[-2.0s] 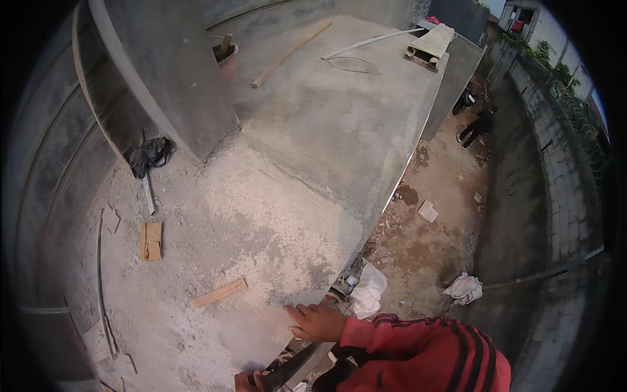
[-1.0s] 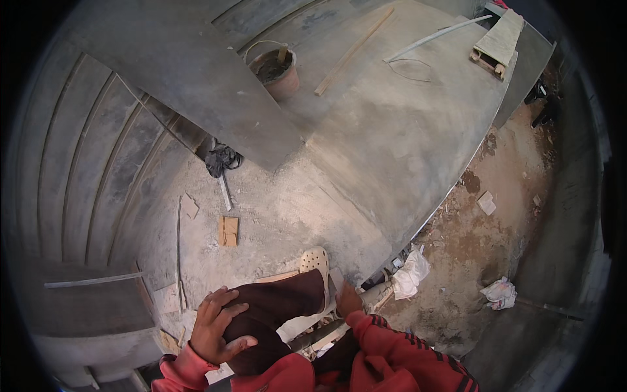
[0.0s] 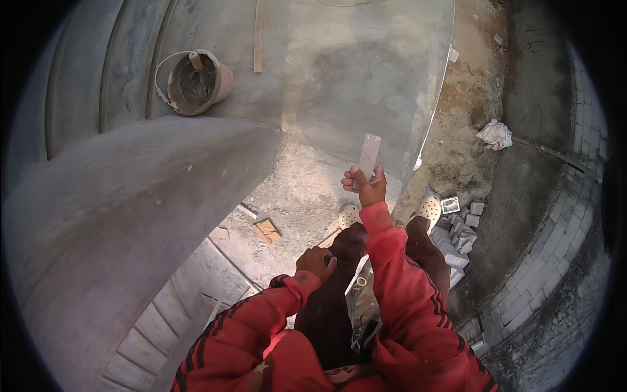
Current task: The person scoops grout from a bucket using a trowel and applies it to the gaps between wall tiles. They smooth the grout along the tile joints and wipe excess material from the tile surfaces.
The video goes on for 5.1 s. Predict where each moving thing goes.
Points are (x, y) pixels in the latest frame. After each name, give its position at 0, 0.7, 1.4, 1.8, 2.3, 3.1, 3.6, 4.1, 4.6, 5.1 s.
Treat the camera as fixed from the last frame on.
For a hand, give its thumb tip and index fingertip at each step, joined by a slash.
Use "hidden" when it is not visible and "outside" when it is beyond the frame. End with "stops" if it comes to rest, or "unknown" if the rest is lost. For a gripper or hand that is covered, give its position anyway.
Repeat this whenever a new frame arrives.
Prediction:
narrow grey tile strip: (368, 159) (392, 86) (418, 59) (460, 52) (491, 94) hidden hidden hidden hidden hidden
mortar bucket with a trowel inside: (199, 83) (199, 83) (194, 81) (188, 73) (189, 33) hidden hidden hidden hidden hidden
left hand: (335, 259)/(329, 258) (201, 73)/(195, 67) (177, 97)/(170, 105) (176, 93)/(169, 106) (159, 33)/(153, 62) unknown
right hand: (355, 168)/(362, 165) (402, 86)/(389, 95) (427, 58)/(417, 76) (469, 56)/(460, 71) (492, 96)/(488, 104) unknown

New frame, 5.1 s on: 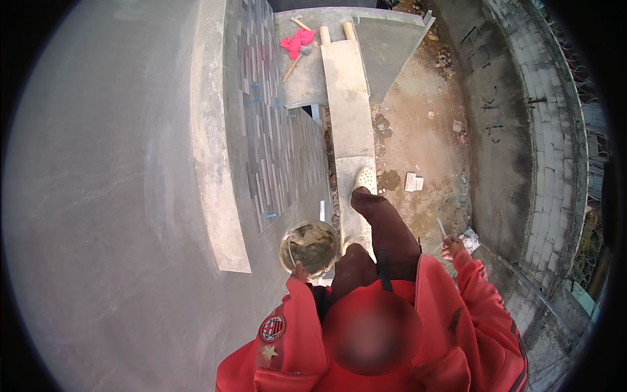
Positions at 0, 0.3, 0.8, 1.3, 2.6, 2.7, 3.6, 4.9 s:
narrow grey tile strip: (443, 231) (449, 179) (457, 180) (446, 141) outside outside (279, 21) (274, 22)
mortar bucket with a trowel inside: (311, 249) (309, 193) (301, 100) (298, 80) (290, 32) stops
left hand: (296, 259)/(302, 267) (285, 194)/(290, 203) (288, 106)/(289, 111) (283, 82)/(284, 84) outside outside (281, 25)/(278, 30) (278, 25)/(274, 31)
right hand: (444, 234)/(443, 238) (451, 186)/(449, 191) (457, 185)/(457, 192) (448, 142)/(448, 150) outside outside (280, 14)/(278, 15) (275, 16)/(273, 16)

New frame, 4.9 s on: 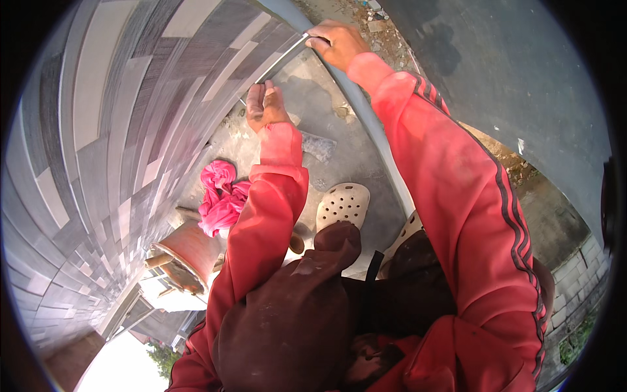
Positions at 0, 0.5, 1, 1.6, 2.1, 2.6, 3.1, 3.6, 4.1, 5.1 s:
narrow grey tile strip: (281, 59) (278, 61) (279, 60) (279, 61) (307, 69) (322, 66) (292, 75) (289, 60) (285, 57) (281, 62)
left hand: (269, 88)/(256, 85) (278, 88)/(257, 83) (279, 88)/(270, 84) (273, 85)/(251, 83) (283, 87)/(279, 89) (314, 95)/(309, 86) (296, 76)/(288, 70) (275, 76)/(267, 75) (272, 82)/(262, 80) (280, 85)/(268, 78)
right hand: (309, 42)/(308, 34) (305, 43)/(306, 36) (306, 44)/(307, 38) (305, 42)/(306, 35) (332, 42)/(328, 41) (339, 53)/(336, 53) (317, 71)/(310, 56) (309, 49)/(311, 32) (310, 44)/(313, 34) (304, 43)/(309, 31)

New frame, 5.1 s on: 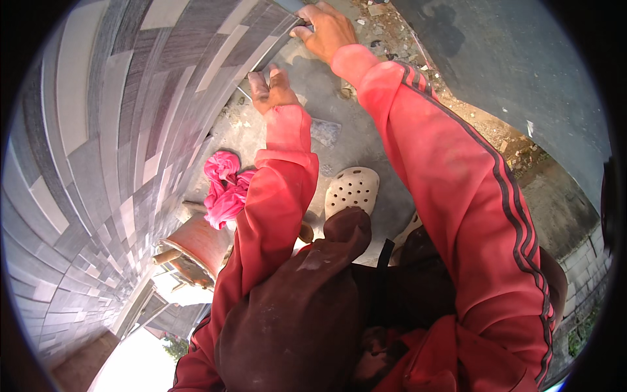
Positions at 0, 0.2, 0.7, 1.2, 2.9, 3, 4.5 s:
left hand: (277, 70)/(264, 64) (272, 74)/(263, 67) (281, 69)/(269, 62) (276, 72)/(255, 73) (265, 73)/(260, 72) (266, 73)/(261, 73) (268, 71)/(266, 71)
right hand: (298, 26)/(302, 13) (294, 25)/(300, 12) (301, 26)/(307, 15) (308, 34)/(314, 24) (296, 25)/(299, 17) (296, 26)/(300, 18) (299, 24)/(306, 15)

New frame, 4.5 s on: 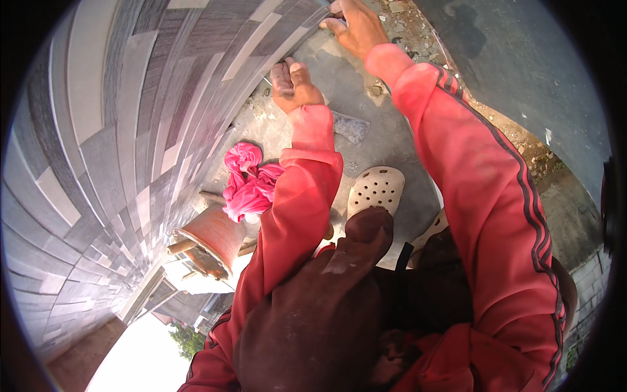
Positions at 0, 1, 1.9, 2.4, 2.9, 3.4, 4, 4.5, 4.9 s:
narrow grey tile strip: (306, 39) (307, 38) (296, 39) (309, 42) (286, 120) (263, 156) (256, 156) (253, 152) (259, 150)
left hand: (297, 63)/(294, 63) (293, 65)/(286, 63) (287, 67)/(274, 61) (297, 71)/(276, 67) (259, 139)/(245, 140) (245, 175)/(237, 178) (240, 177)/(235, 179) (236, 173)/(231, 177) (242, 166)/(238, 171)
right hand: (331, 17)/(338, 8) (318, 16)/(323, 6) (318, 11)/(321, 5) (349, 24)/(350, 20) (328, 39)/(319, 22) (316, 39)/(315, 23) (315, 42)/(313, 32) (310, 38)/(305, 32) (302, 66)/(301, 65)

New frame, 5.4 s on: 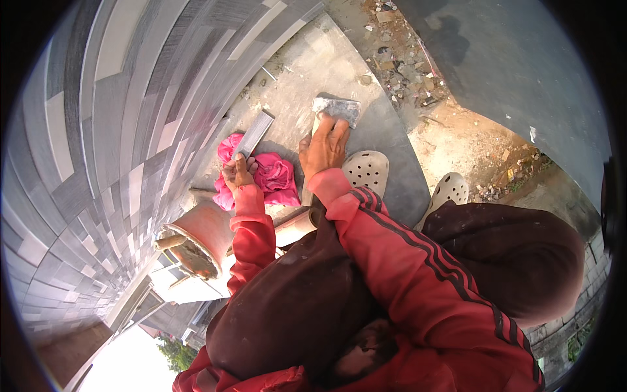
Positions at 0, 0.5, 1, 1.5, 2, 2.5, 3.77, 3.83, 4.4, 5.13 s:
hatchet with wooden handle: (318, 134) (380, 61) (381, 48) (357, 46) (380, 43) (375, 46) (347, 55) (338, 56) (362, 45) (319, 99)
right hand: (308, 139)/(325, 116) (376, 42)/(378, 38) (374, 22)/(367, 23) (352, 24)/(346, 25) (373, 15)/(367, 15) (366, 20)/(358, 20) (343, 30)/(336, 34) (327, 34)/(322, 38) (348, 23)/(342, 26) (314, 83)/(318, 83)

